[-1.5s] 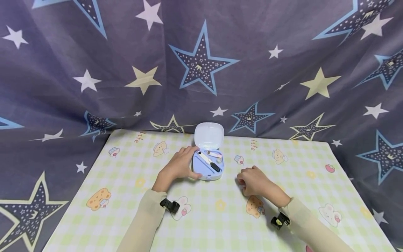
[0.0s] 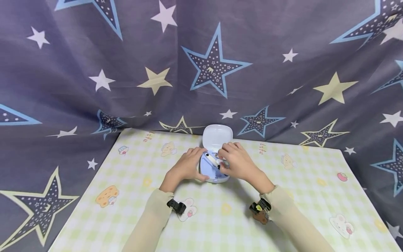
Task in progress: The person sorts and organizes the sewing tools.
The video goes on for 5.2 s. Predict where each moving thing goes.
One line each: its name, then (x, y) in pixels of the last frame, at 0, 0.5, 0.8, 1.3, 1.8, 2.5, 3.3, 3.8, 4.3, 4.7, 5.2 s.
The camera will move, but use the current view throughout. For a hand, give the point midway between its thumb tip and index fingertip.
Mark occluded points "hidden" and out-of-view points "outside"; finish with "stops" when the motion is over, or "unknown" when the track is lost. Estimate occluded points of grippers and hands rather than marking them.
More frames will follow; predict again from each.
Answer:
left hand: (203, 163) (203, 163) (203, 164) (203, 164) (203, 164) (203, 164) (196, 133) (196, 132) (201, 134) stops
right hand: (217, 161) (208, 164) (204, 166) (204, 167) (204, 167) (202, 165) (236, 119) (233, 128) (229, 134) (226, 134) (225, 135)

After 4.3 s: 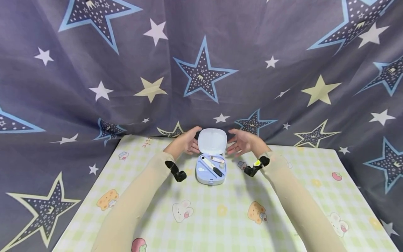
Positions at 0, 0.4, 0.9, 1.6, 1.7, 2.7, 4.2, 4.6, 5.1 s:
light blue sewing kit case with hinged lid: (212, 157) (212, 157) (211, 157) (211, 163) (211, 165) (211, 168) stops
left hand: (196, 138) (197, 139) (196, 140) (200, 146) (200, 149) (199, 165) stops
right hand: (223, 137) (220, 138) (219, 138) (218, 146) (217, 148) (215, 166) stops

